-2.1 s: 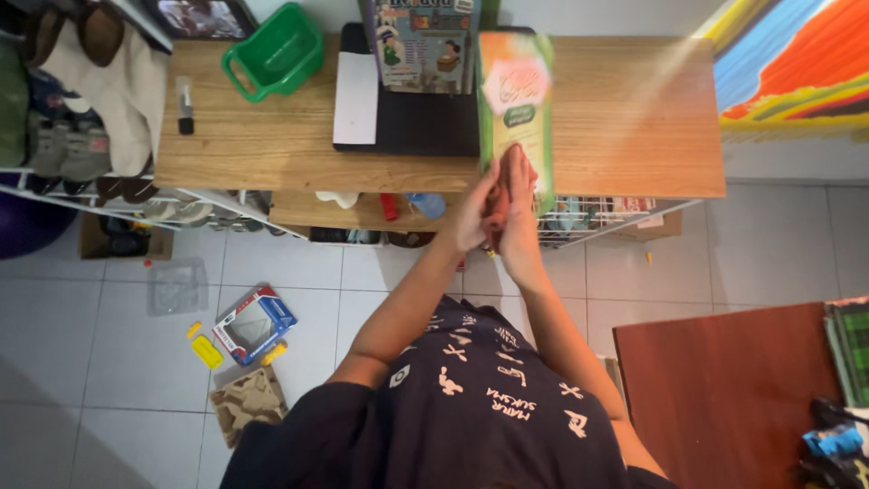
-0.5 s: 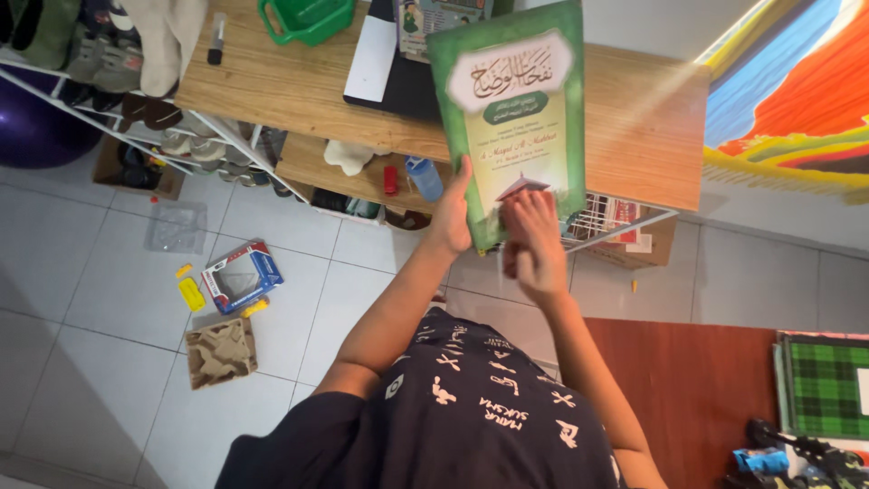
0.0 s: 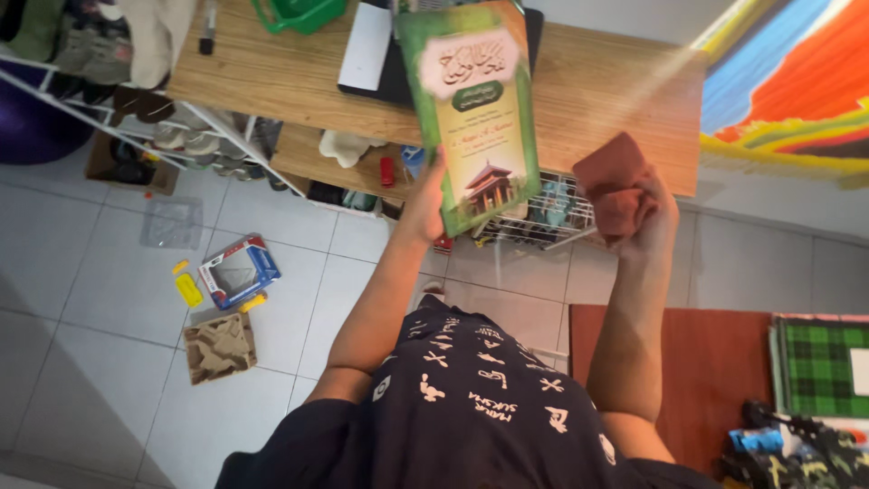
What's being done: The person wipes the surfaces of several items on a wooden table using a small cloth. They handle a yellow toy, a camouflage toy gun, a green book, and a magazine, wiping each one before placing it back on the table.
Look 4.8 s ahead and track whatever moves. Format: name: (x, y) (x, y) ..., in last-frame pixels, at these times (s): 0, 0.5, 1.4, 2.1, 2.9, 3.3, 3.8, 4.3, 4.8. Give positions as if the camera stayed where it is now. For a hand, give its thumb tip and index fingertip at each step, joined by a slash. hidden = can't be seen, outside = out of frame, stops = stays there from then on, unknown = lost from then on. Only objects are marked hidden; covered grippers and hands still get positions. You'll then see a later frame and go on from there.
green book with Arabic title: (472, 120) (520, 163) (507, 147) (475, 123) (503, 119) (520, 126) (517, 132) (519, 163) (536, 173)
small reddish cloth: (614, 185) (532, 193) (504, 170) (536, 195) (542, 204) (497, 205) (483, 169) (471, 179) (474, 153)
left hand: (442, 147)/(470, 135) (509, 194)/(505, 175) (475, 166)/(498, 154) (442, 150)/(485, 140) (466, 160)/(484, 144) (491, 156)/(484, 120) (480, 162)/(477, 128) (479, 189)/(477, 149) (494, 195)/(496, 159)
right hand: (637, 178)/(627, 165) (531, 143)/(542, 141) (482, 196)/(516, 159) (523, 191)/(535, 168) (534, 204)/(550, 183) (492, 214)/(508, 182) (495, 200)/(491, 173) (481, 203)/(483, 173) (478, 182)/(482, 152)

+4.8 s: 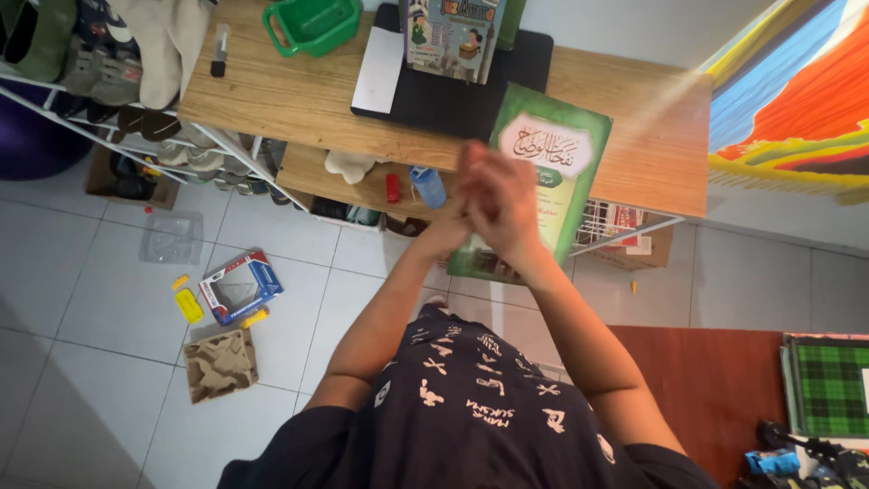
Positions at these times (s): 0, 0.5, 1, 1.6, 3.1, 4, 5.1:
green book with Arabic title: (535, 187) (499, 168) (516, 130) (515, 199) (493, 213) (445, 115) (470, 149)
small reddish cloth: (475, 170) (548, 136) (525, 146) hidden (535, 125) (449, 219) (563, 154)
left hand: (493, 209)/(495, 174) (469, 194)/(467, 158) (487, 205)/(492, 149) (449, 188)/(433, 140) (479, 204)/(478, 164) (401, 143)/(425, 125) (429, 164)/(459, 149)
right hand: (478, 198)/(483, 169) (539, 145)/(561, 118) (511, 157)/(537, 125) (556, 188)/(561, 163) (524, 135)/(535, 103) (443, 228)/(445, 210) (548, 157)/(571, 131)

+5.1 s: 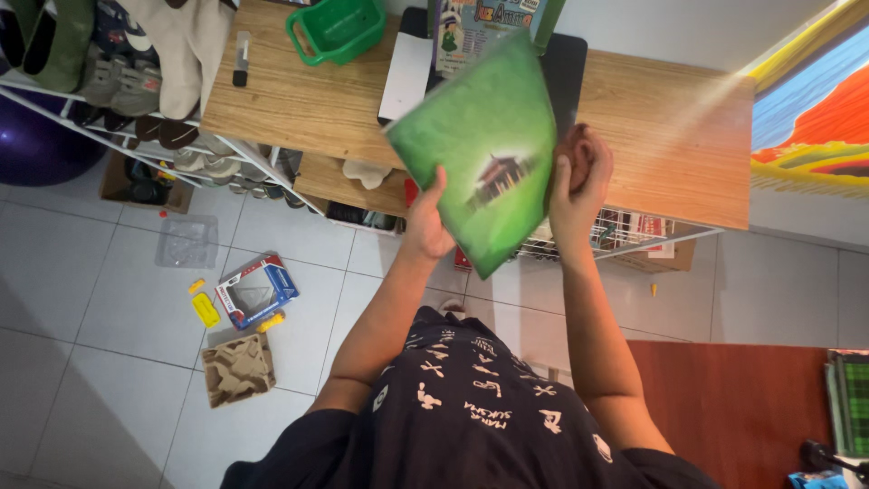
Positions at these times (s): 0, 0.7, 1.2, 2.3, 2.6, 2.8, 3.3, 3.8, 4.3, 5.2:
green book with Arabic title: (482, 152) (482, 143) (514, 158) (803, 388) outside outside outside outside outside outside
small reddish cloth: (577, 156) (561, 171) (521, 188) (711, 449) outside outside outside hidden hidden (835, 374)
left hand: (440, 168)/(470, 152) (437, 154)/(467, 138) (454, 160)/(506, 159) (681, 349)/(700, 321) (670, 339)/(678, 327) (665, 335)/(673, 327) (647, 322)/(654, 319) (633, 322)/(640, 323) (621, 312)/(629, 311) (583, 259)/(595, 260)
right hand: (562, 159)/(586, 132) (548, 165)/(568, 141) (512, 193)/(530, 166) (719, 429)/(716, 415) outside outside (851, 482)/outside (859, 469)/(838, 425) (843, 474)/(828, 424) outside/(858, 359)

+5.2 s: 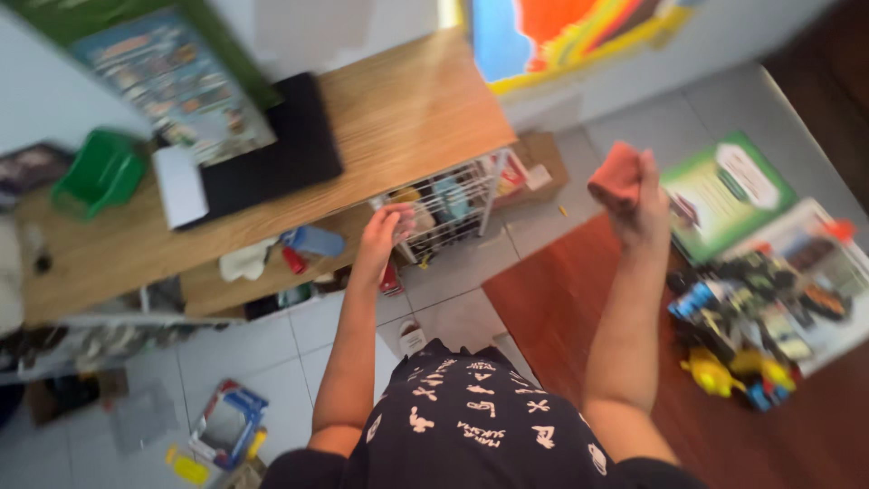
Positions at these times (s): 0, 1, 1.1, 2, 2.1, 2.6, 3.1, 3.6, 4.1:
small reddish cloth: (616, 177) (543, 174) (545, 175) (282, 208) (269, 234) (331, 210) (358, 201) (383, 192) (278, 272)
blue illustrated 'Shalat dan Berdoa' book: (176, 88) (242, 75) (251, 75) (286, 107) (270, 113) (254, 171) (329, 165) (338, 186) (282, 161)
left hand: (394, 214)/(405, 208) (206, 99)/(167, 102) (210, 100)/(183, 108) (227, 166)/(224, 140) (220, 185)/(224, 157) (212, 221)/(209, 196) (276, 224)/(269, 203) (294, 228)/(297, 209) (257, 208)/(254, 196)
right hand: (651, 157)/(624, 154) (565, 157)/(555, 176) (566, 155)/(561, 181) (299, 224)/(263, 186) (285, 241)/(244, 224) (326, 207)/(321, 184) (385, 171)/(362, 171) (360, 203)/(356, 188) (290, 273)/(256, 241)

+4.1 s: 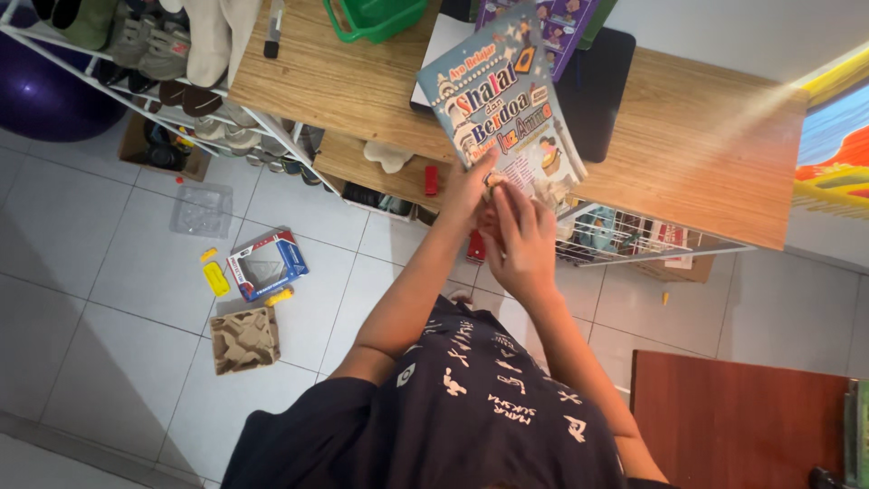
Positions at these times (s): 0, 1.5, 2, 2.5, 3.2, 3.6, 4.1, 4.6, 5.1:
small reddish cloth: (494, 228) (510, 189) (488, 167) (575, 181) (533, 230) (624, 220) (511, 209) (520, 209) (513, 189)
blue illustrated 'Shalat dan Berdoa' book: (505, 111) (554, 178) (553, 188) (526, 158) (530, 148) (559, 154) (518, 132) (533, 137) (547, 172)
left hand: (492, 150)/(492, 135) (520, 206)/(535, 185) (515, 219)/(525, 190) (506, 202)/(513, 169) (539, 195)/(521, 139) (479, 161)/(504, 150) (491, 155)/(504, 139) (500, 168)/(516, 155) (512, 209)/(520, 168)
right hand: (497, 234)/(506, 192) (504, 196)/(515, 166) (490, 173)/(500, 142) (573, 170)/(580, 151) (525, 221)/(533, 189) (587, 217)/(601, 180) (495, 218)/(521, 180) (507, 213)/(535, 192) (516, 200)/(530, 173)

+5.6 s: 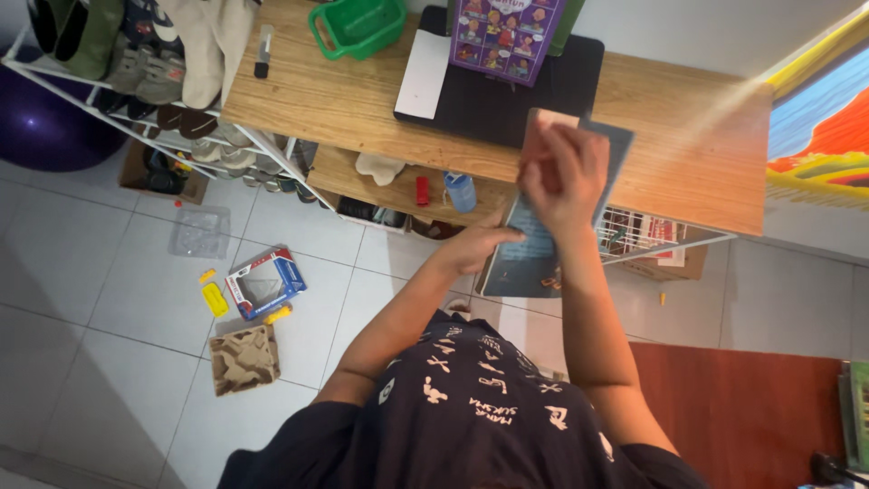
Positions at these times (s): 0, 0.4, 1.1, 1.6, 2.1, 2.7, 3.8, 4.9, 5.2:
small reddish cloth: (546, 152) (483, 178) (575, 134) (518, 206) (493, 206) (520, 173) (549, 184) (495, 233) (521, 232)
blue illustrated 'Shalat dan Berdoa' book: (554, 206) (533, 183) (511, 201) (477, 131) (511, 152) (536, 183) (528, 175) (483, 150) (508, 149)
left hand: (519, 237)/(531, 203) (510, 211)/(515, 186) (492, 231)/(506, 189) (458, 176)/(463, 145) (479, 173)/(496, 159) (507, 210)/(512, 167) (508, 203)/(516, 171) (497, 188)/(485, 151) (526, 201)/(509, 150)
right hand: (536, 165)/(547, 134) (484, 189)/(491, 158) (579, 126)/(585, 113) (524, 193)/(528, 177) (486, 202)/(496, 174) (510, 186)/(530, 152) (556, 178)/(557, 152) (480, 242)/(494, 187) (519, 231)/(521, 199)

